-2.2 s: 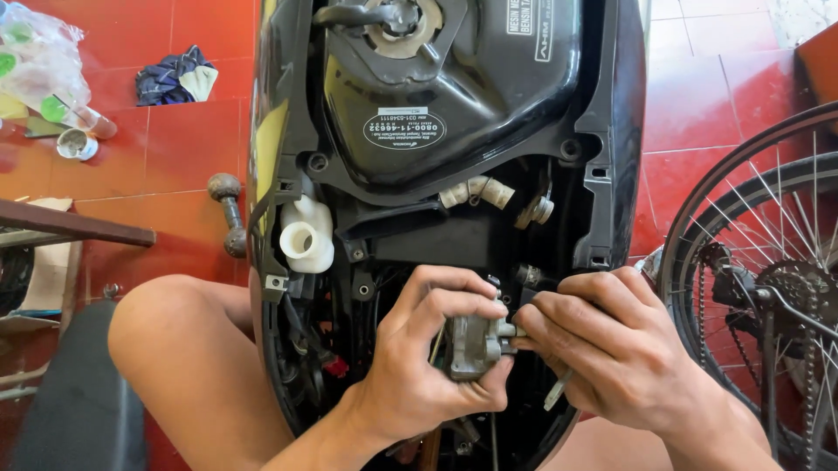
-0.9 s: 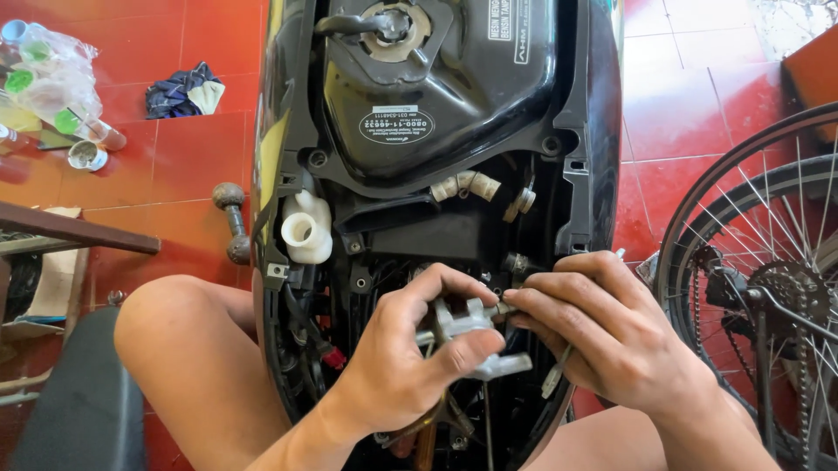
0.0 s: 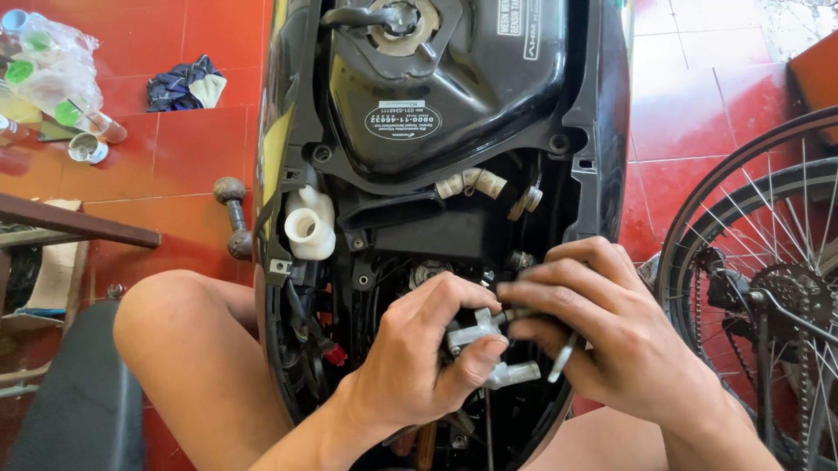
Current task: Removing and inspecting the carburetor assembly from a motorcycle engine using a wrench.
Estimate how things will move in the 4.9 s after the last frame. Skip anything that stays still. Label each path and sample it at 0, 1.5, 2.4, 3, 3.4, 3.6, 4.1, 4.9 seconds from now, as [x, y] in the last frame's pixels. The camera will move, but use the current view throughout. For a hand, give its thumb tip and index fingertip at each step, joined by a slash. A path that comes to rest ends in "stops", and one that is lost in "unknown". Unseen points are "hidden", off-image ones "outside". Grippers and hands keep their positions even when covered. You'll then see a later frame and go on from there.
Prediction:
gray metal carburetor assembly with white hose: [482, 343] [484, 345] [475, 337] [454, 342] [445, 315] [459, 331] [464, 326] [451, 337]
silver open-end wrench: [563, 357] [555, 362] [553, 370] [726, 324] [579, 290] [537, 318] [551, 342] [534, 353]
left hand: [496, 342]/[490, 310] [503, 351]/[493, 313] [485, 311]/[490, 310] [476, 368]/[451, 318] [469, 339]/[451, 291] [494, 353]/[459, 317] [500, 363]/[463, 289] [483, 365]/[444, 309]
right hand: [516, 329]/[506, 290] [514, 330]/[512, 307] [519, 319]/[514, 298] [684, 340]/[656, 313] [555, 302]/[558, 282] [502, 319]/[502, 280] [509, 317]/[508, 301] [505, 322]/[492, 301]

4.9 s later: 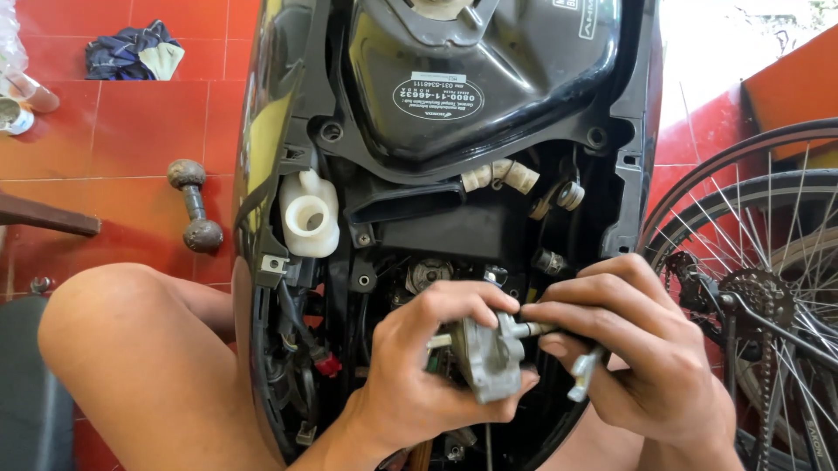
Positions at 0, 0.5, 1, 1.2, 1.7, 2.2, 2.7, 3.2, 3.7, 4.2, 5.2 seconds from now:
gray metal carburetor assembly with white hose: [490, 353] [483, 335] [497, 364] [501, 367] [513, 384] [508, 382] [482, 344] [477, 348] [470, 382] [457, 363] [450, 379]
silver open-end wrench: [585, 372] [546, 393] [588, 368] [599, 362] [617, 365] [609, 369] [583, 395] [560, 381] [532, 412] hidden hidden
left hand: [535, 388]/[488, 322] [529, 365]/[490, 308] [537, 407]/[502, 340] [543, 405]/[501, 335] [537, 387]/[522, 360] [536, 409]/[513, 356] [533, 383]/[486, 314] [525, 386]/[478, 315] [476, 401]/[504, 332] [474, 348]/[490, 342] [477, 367]/[485, 336]
right hand: [550, 336]/[532, 311] [556, 348]/[551, 317] [543, 355]/[544, 324] [545, 351]/[551, 327] [560, 360]/[561, 334] [554, 360]/[563, 339] [534, 350]/[541, 295] [525, 344]/[533, 304] [536, 405]/[517, 351] [532, 352]/[509, 352] [514, 376]/[511, 351]

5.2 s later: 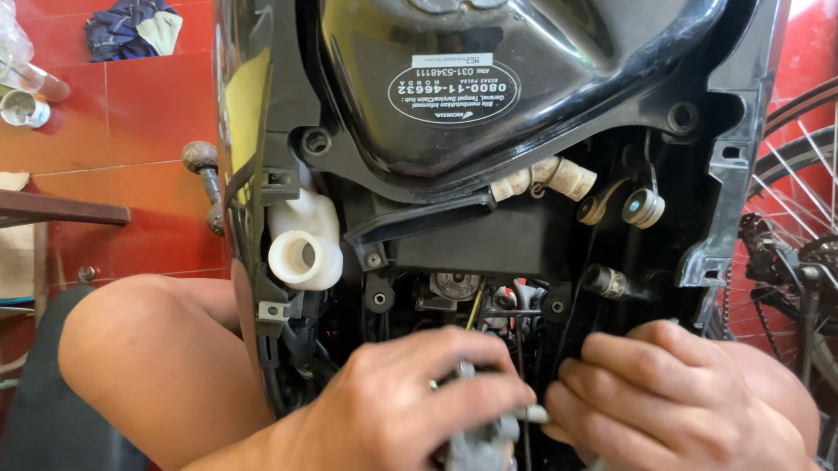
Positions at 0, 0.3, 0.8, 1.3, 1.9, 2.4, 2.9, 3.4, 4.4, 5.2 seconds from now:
gray metal carburetor assembly with white hose: [482, 434] [484, 421] [498, 439] [500, 433] [498, 425] [499, 428] [496, 424] [498, 420] [509, 445] [489, 414]
silver open-end wrench: hidden [587, 462] outside outside outside outside outside outside outside outside
left hand: [516, 444]/[526, 395] [535, 445]/[533, 377] outside/[552, 397] outside/[544, 396] outside/[545, 391] outside/[546, 391] outside/[542, 384] outside/[541, 388] outside/[561, 406] outside/[523, 371]
right hand: [560, 417]/[556, 387] [572, 412]/[562, 360] [561, 415]/[567, 378] [575, 407]/[577, 373] [566, 404]/[568, 364] [572, 403]/[573, 371] [548, 422]/[565, 354] [553, 401]/[560, 367] [560, 407]/[567, 378] [556, 398]/[570, 367]

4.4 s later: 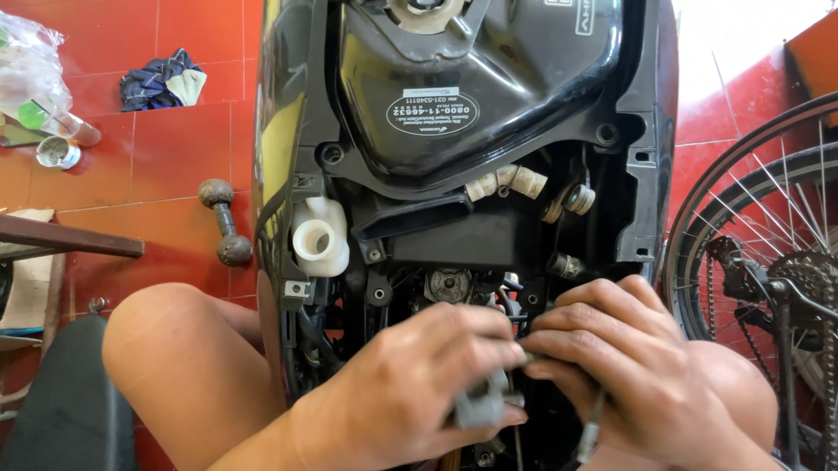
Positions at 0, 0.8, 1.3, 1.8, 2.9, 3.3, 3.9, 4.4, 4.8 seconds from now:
gray metal carburetor assembly with white hose: [482, 392] [465, 366] [477, 406] [467, 362] [478, 376] [469, 364] [479, 380] [482, 381] [487, 384]
silver open-end wrench: [592, 428] [574, 433] [570, 419] [587, 427] [581, 429] [555, 428] [569, 431] [611, 440] [585, 417]
left hand: [522, 422]/[519, 353] [506, 414]/[490, 329] [508, 389]/[505, 359] [511, 399]/[495, 332] [522, 418]/[505, 342] [500, 379]/[494, 342] [520, 412]/[504, 349] [527, 419]/[509, 342] [527, 402]/[507, 333]
right hand: [523, 363]/[528, 341] [519, 356]/[529, 330] [536, 368]/[521, 337] [532, 350]/[539, 330] [523, 369]/[526, 333] [559, 403]/[523, 343] [527, 370]/[524, 348] [526, 374]/[536, 341] [522, 350]/[531, 321]

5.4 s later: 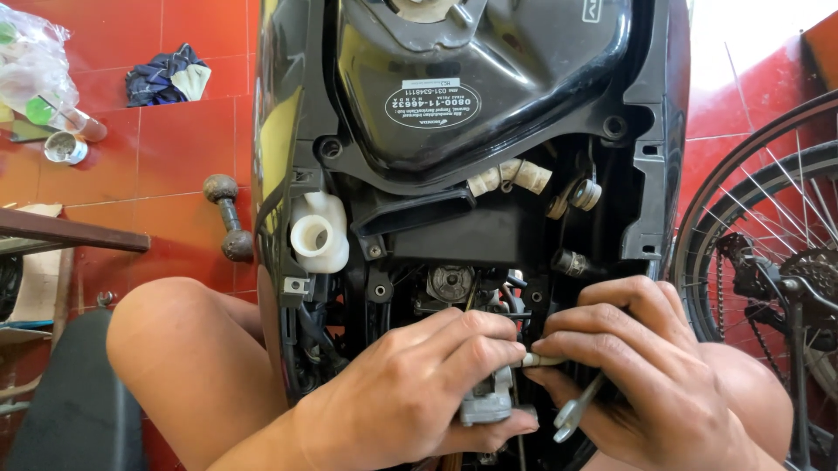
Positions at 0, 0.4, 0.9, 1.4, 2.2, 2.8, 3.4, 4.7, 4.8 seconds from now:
gray metal carburetor assembly with white hose: [487, 395] [472, 373] [463, 360] [475, 375] [488, 383] [484, 377] [483, 371] stops
silver open-end wrench: [576, 409] [563, 449] [550, 442] [587, 441] [621, 436] [598, 442] [558, 457] [571, 431] [577, 430]
left hand: [533, 425]/[516, 353] [509, 404]/[495, 348] [487, 354]/[486, 347] [512, 409]/[491, 347] [531, 421]/[511, 337] [521, 402]/[505, 336] [513, 381]/[504, 349] [508, 383]/[496, 327] [509, 384]/[495, 328]
right hand: [537, 375]/[545, 346] [548, 399]/[529, 351] [555, 438]/[523, 347] [528, 371]/[524, 340] [553, 353]/[536, 312] [535, 363]/[535, 341] [532, 374]/[549, 389] [534, 355]/[526, 323] [535, 356]/[522, 321]

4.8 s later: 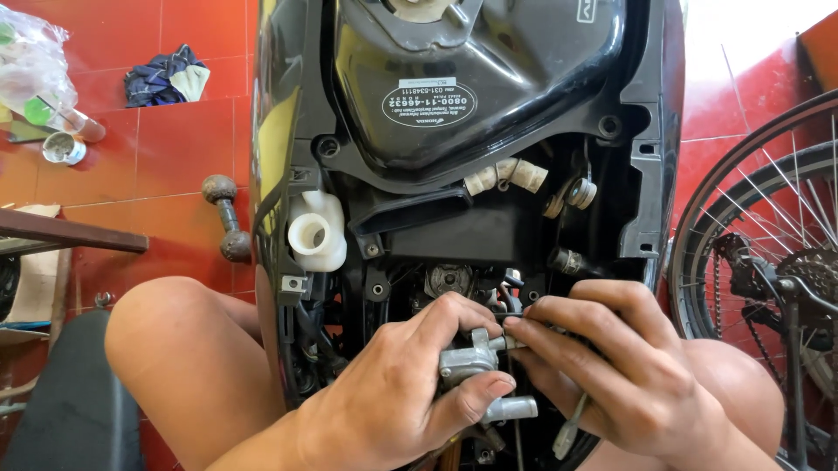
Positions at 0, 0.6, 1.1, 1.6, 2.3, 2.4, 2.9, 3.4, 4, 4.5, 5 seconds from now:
gray metal carburetor assembly with white hose: [474, 364] [471, 390] [473, 386] [458, 343] [430, 377] [421, 368] [411, 365] [411, 362] [414, 360] [427, 353] [419, 356]
silver open-end wrench: [570, 428] [745, 399] outside [687, 413] outside outside hidden hidden hidden hidden hidden
left hand: [502, 382]/[489, 327] [510, 434]/[494, 338] [509, 444]/[490, 339] [476, 396]/[464, 303] [452, 423]/[433, 346] [441, 413]/[429, 340] [435, 406]/[423, 330] [431, 408]/[427, 325] [436, 403]/[430, 323] [443, 411]/[430, 317] [387, 359]/[425, 306]
right hand: [528, 354]/[516, 320] [595, 401]/[580, 361] outside [669, 442]/[669, 411] [457, 468]/[455, 443] [449, 463]/[451, 434] [422, 440]/[431, 437] [427, 376]/[429, 370] [462, 428]/[466, 418] [451, 407]/[471, 409] [458, 444]/[462, 440]

